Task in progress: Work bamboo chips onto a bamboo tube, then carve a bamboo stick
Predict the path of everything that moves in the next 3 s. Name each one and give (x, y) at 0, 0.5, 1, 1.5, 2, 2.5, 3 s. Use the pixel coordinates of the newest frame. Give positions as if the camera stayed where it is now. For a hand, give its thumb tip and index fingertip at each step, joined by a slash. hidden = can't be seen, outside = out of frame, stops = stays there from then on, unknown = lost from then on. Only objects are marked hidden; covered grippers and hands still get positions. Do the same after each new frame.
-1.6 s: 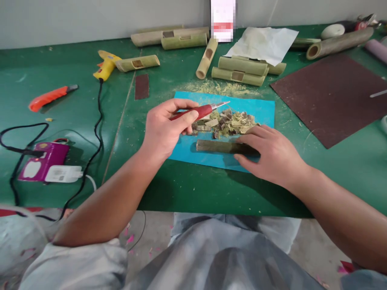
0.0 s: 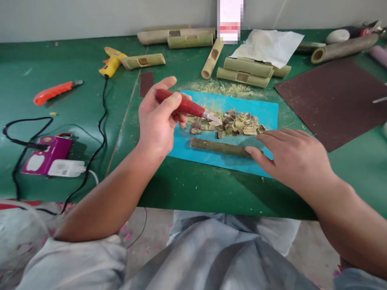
red-handled carving knife: (187, 106) (186, 105) (187, 104) (198, 112) (208, 117) (209, 109) (212, 110)
blue cutting mat: (223, 136) (222, 136) (222, 129) (226, 128) stops
left hand: (184, 91)/(176, 82) (181, 89)/(173, 81) (188, 98)/(187, 92) (218, 122)/(210, 111) (227, 119)/(223, 119) (227, 107)/(222, 114) (231, 115)/(225, 118)
right hand: (249, 148)/(255, 146) (257, 140)/(262, 127) (257, 133)/(263, 117) (240, 148)/(238, 142) stops

